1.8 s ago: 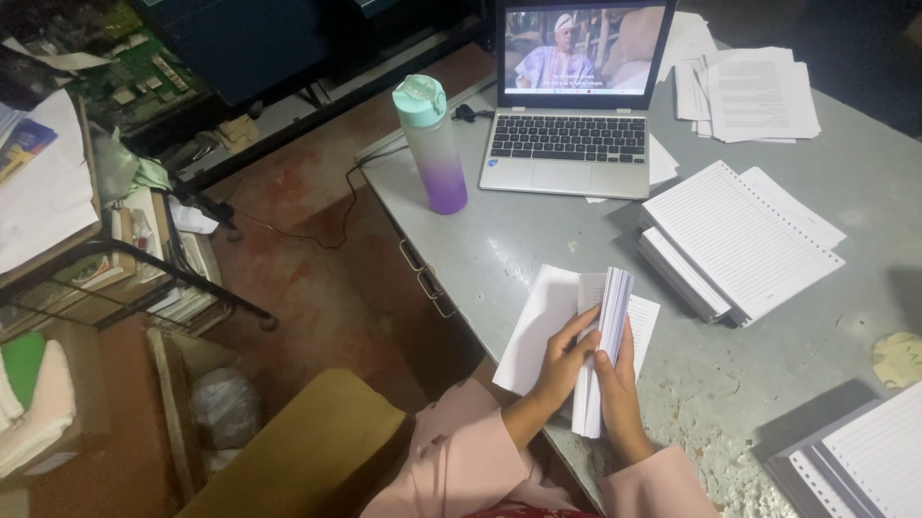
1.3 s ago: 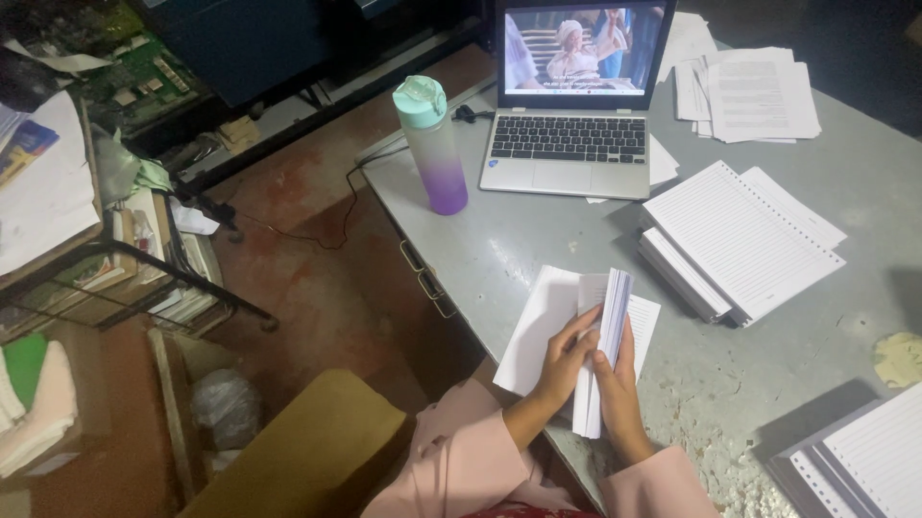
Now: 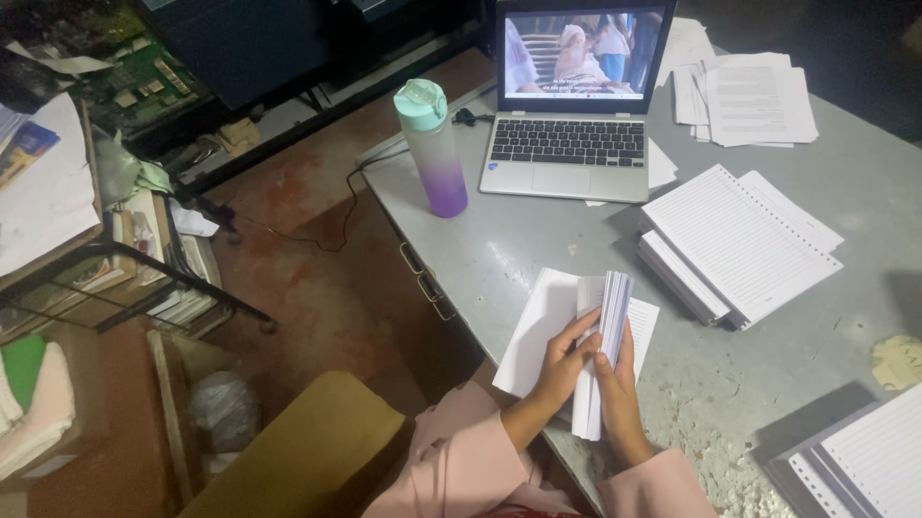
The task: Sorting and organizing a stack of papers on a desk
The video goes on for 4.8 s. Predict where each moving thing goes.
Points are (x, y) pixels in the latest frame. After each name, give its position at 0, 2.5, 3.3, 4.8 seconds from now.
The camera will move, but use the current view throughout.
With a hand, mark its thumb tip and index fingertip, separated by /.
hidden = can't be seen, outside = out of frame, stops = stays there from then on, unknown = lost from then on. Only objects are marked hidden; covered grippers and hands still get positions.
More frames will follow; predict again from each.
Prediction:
bundle of punched lined sheets: (596, 354) (760, 470) (740, 424) (473, 274)
left hand: (600, 334)/(601, 308) (681, 450)/(687, 453) (643, 415)/(651, 401) (575, 321)/(588, 310)
right hand: (600, 351)/(621, 311) (754, 486)/(755, 504) (729, 450)/(744, 459) (584, 375)/(582, 361)

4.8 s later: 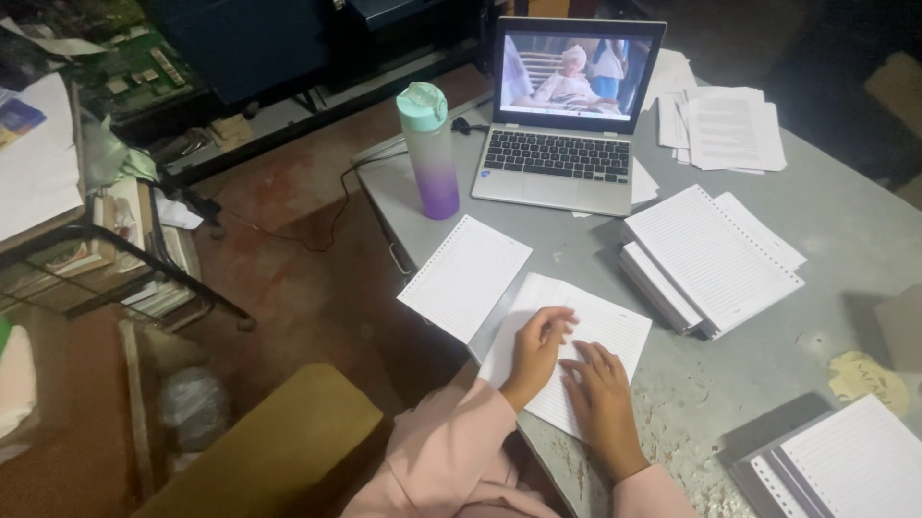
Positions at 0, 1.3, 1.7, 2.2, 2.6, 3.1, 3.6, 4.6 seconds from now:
left hand: (559, 324)/(572, 314) (555, 324)/(571, 322) (555, 324)/(570, 321) (583, 338)/(583, 328) (577, 335)/(580, 319) stops
right hand: (565, 377)/(564, 364) (639, 366)/(646, 355) (629, 363)/(602, 354) (593, 349)/(590, 318) (573, 356)/(592, 320) (580, 356)/(594, 320) stops

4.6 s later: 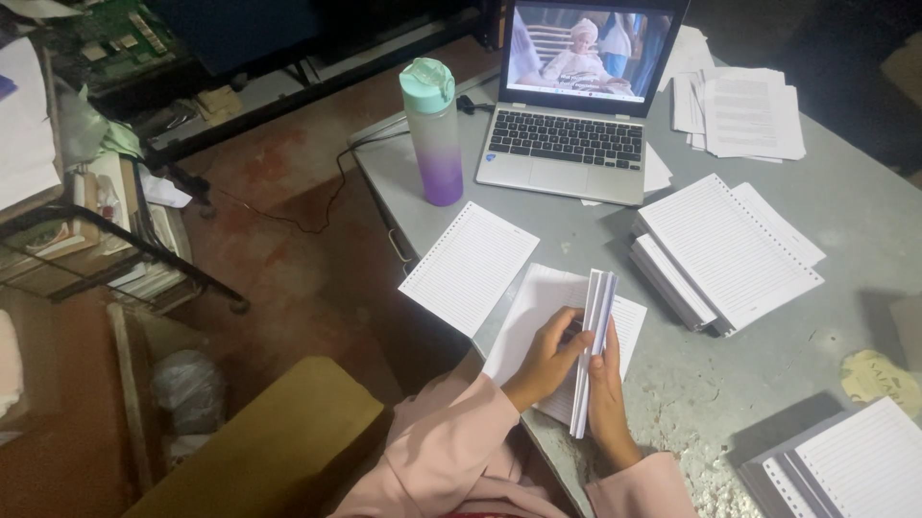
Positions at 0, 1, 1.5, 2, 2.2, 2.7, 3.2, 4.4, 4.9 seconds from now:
left hand: (592, 331)/(598, 319) (594, 336)/(599, 311) (581, 330)/(582, 292) (596, 338)/(599, 305) (595, 337)/(599, 304) (576, 331)/(586, 300) (597, 339)/(600, 306) (582, 330)/(595, 301) (587, 333)/(585, 292)

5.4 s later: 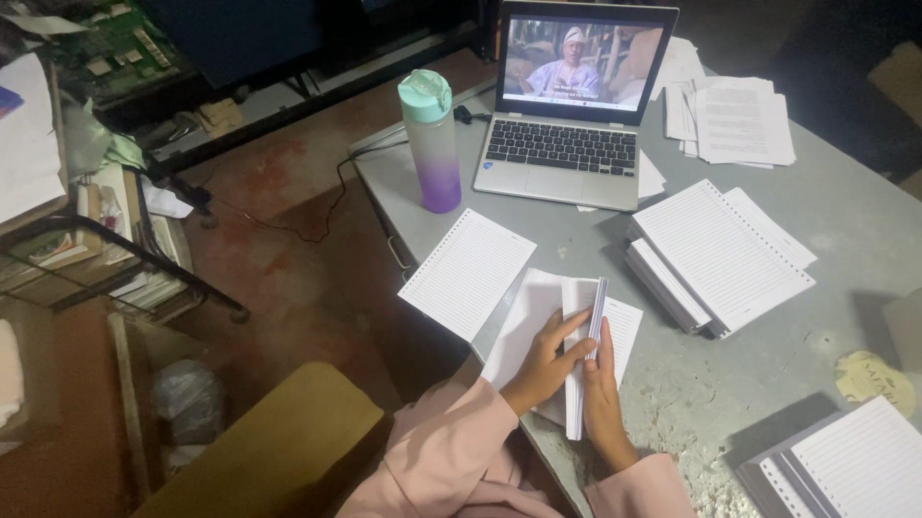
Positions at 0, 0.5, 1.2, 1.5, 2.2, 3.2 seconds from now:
bundle of punched lined sheets: (582, 357) (578, 357) (578, 358) (580, 358) (579, 357) (600, 361)
left hand: (592, 342)/(593, 306) (583, 335)/(592, 304) (583, 335)/(593, 305) (589, 340)/(588, 304) (591, 340)/(591, 303) (586, 337)/(574, 292)
right hand: (591, 360)/(605, 320) (586, 361)/(602, 321) (587, 362)/(602, 321) (590, 361)/(603, 321) (591, 360)/(603, 321) (635, 352)/(614, 342)

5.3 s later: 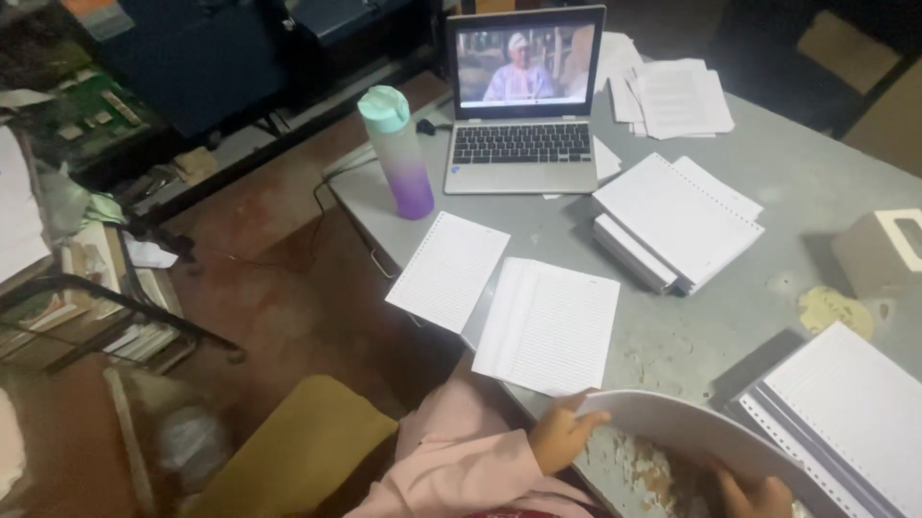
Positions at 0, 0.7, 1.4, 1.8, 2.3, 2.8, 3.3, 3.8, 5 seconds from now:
bundle of punched lined sheets: (699, 429) (446, 270) stops
left hand: (605, 414)/(603, 404) (435, 294)/(431, 285) (445, 300)/(472, 298) (517, 296)/(531, 289) (511, 295)/(527, 290) (507, 293)/(524, 291) (519, 306)/(533, 301) (536, 306)/(548, 302) (532, 304)/(522, 276)
right hand: (709, 470)/(724, 471) (716, 436)/(702, 429) (610, 375)/(618, 357) (591, 380)/(618, 360) (628, 371)/(633, 359) (593, 343)/(588, 347) (598, 310)/(587, 314) (610, 321)/(577, 327) (546, 329)/(560, 291)

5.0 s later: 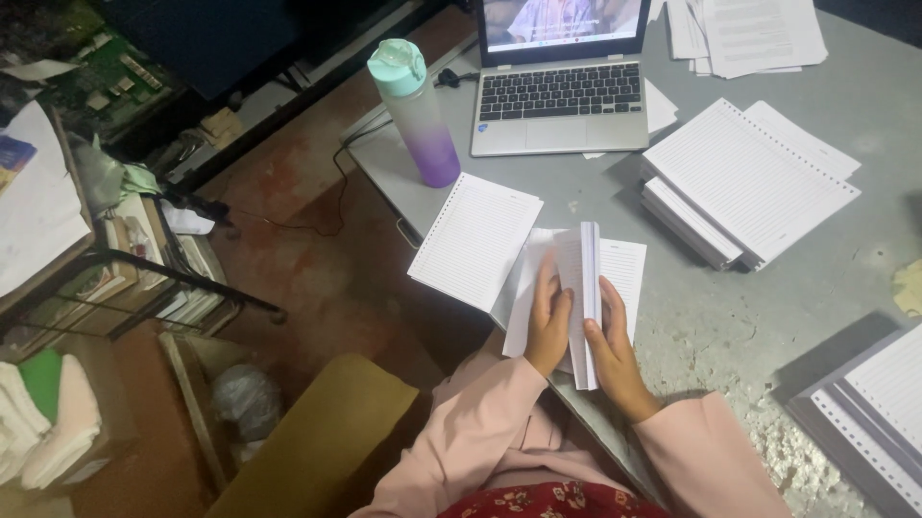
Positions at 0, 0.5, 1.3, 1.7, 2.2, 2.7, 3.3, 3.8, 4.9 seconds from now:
left hand: (573, 288)/(562, 256) (589, 292)/(583, 267) (590, 293)/(585, 264) (580, 292)/(569, 257) (590, 296)/(588, 267) (581, 294)/(572, 257) (592, 296)/(589, 265) (590, 296)/(586, 262) (586, 294)/(581, 259)

